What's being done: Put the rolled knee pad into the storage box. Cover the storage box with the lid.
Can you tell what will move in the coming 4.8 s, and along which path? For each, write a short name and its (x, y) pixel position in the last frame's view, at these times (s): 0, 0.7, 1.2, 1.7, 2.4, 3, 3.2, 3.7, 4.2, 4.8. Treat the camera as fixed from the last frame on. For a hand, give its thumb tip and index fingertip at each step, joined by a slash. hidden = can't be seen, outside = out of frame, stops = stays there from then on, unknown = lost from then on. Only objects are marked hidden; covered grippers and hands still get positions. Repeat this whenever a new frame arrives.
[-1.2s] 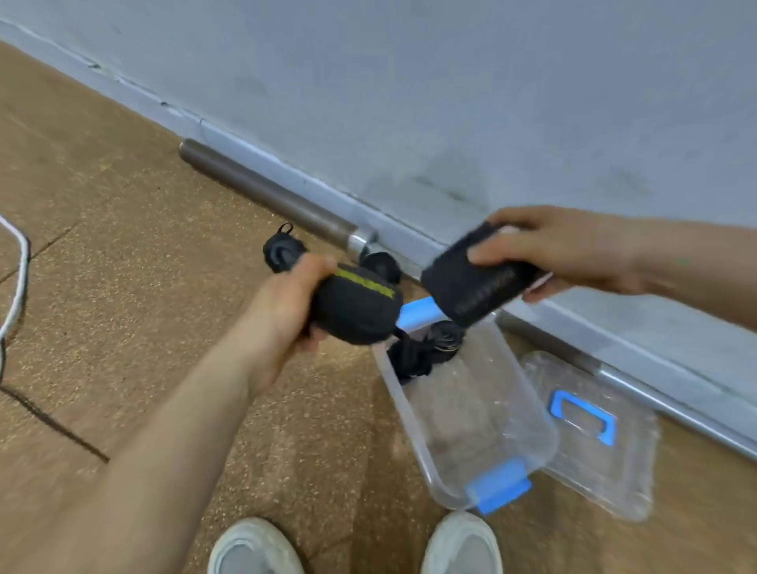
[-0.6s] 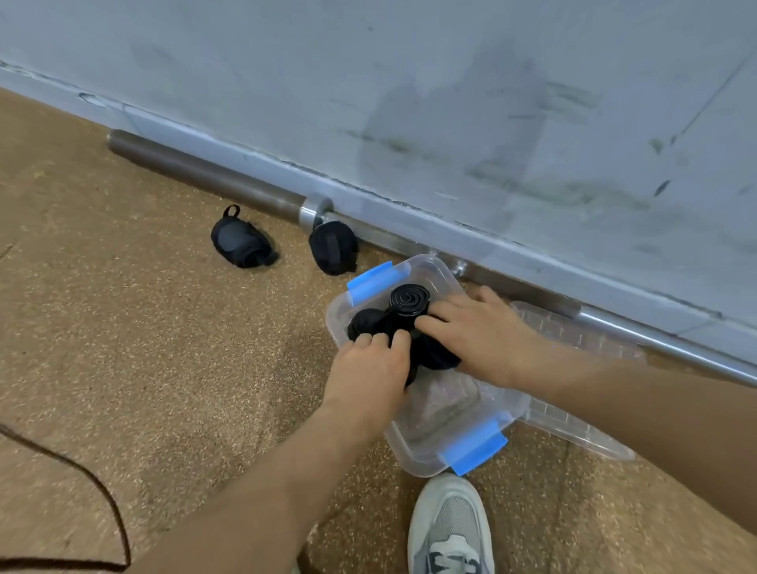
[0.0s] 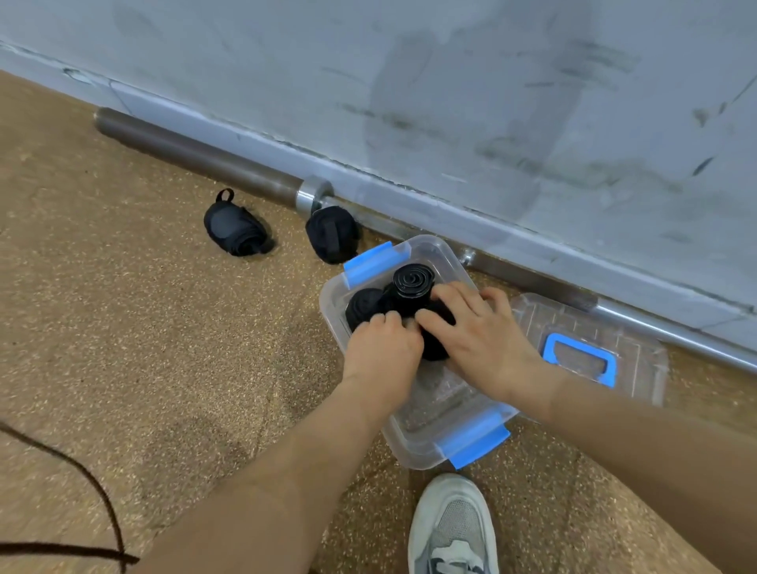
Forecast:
rolled black knee pad with yellow lettering: (235, 228) (235, 228) (220, 230) (226, 271) (234, 304) (427, 403) (419, 389) (423, 397) (428, 406) (428, 406)
rolled black knee pad with white lettering: (332, 234) (332, 234) (316, 263) (318, 310) (390, 260) (461, 380) (450, 379) (463, 375) (463, 375) hidden
clear lid with blue handle: (585, 361) (585, 361) (585, 361) (585, 361) (585, 361) (585, 361) (585, 361) (585, 361) (585, 361) outside
left hand: (398, 346)/(408, 313) (326, 287)/(334, 272) (252, 258)/(241, 219) (244, 270)/(219, 270) (223, 298)/(199, 262) (443, 417)/(433, 359) (434, 406)/(423, 359) (433, 422)/(436, 391) (559, 474)/(566, 410) (630, 365)/(589, 317)
right hand: (462, 360)/(431, 321) (362, 244)/(348, 209) (316, 271)/(322, 238) (298, 315)/(303, 277) (366, 259)/(375, 212) (467, 397)/(455, 359) (453, 394)/(447, 355) (550, 403)/(549, 370) (625, 418)/(656, 423) outside

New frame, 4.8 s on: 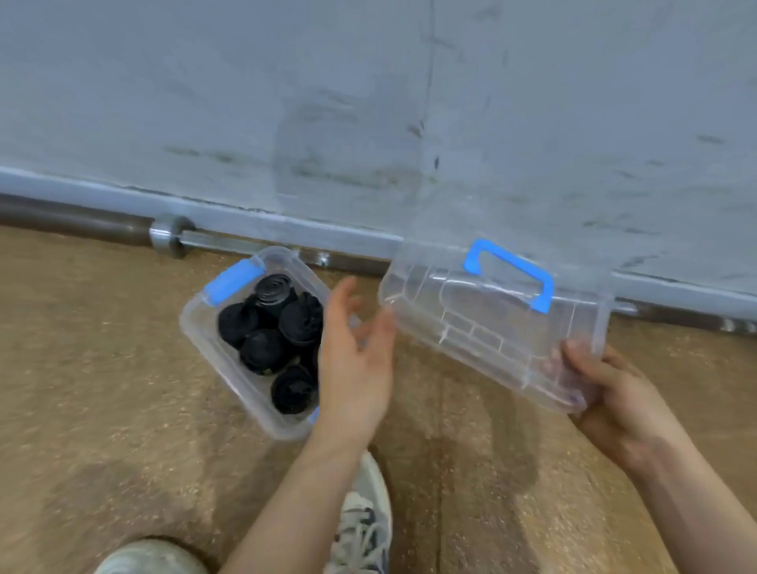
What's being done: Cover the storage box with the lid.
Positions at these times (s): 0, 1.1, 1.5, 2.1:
clear storage box with blue latches: (267, 341) (268, 382) stops
clear lid with blue handle: (494, 322) (268, 368) stops
left hand: (385, 304)/(363, 279) (182, 390)/(169, 389) (184, 410)/(158, 399) (173, 417)/(167, 401)
right hand: (560, 350)/(556, 344) (339, 361)/(335, 361) (335, 367)/(364, 346) (351, 367)/(363, 342)

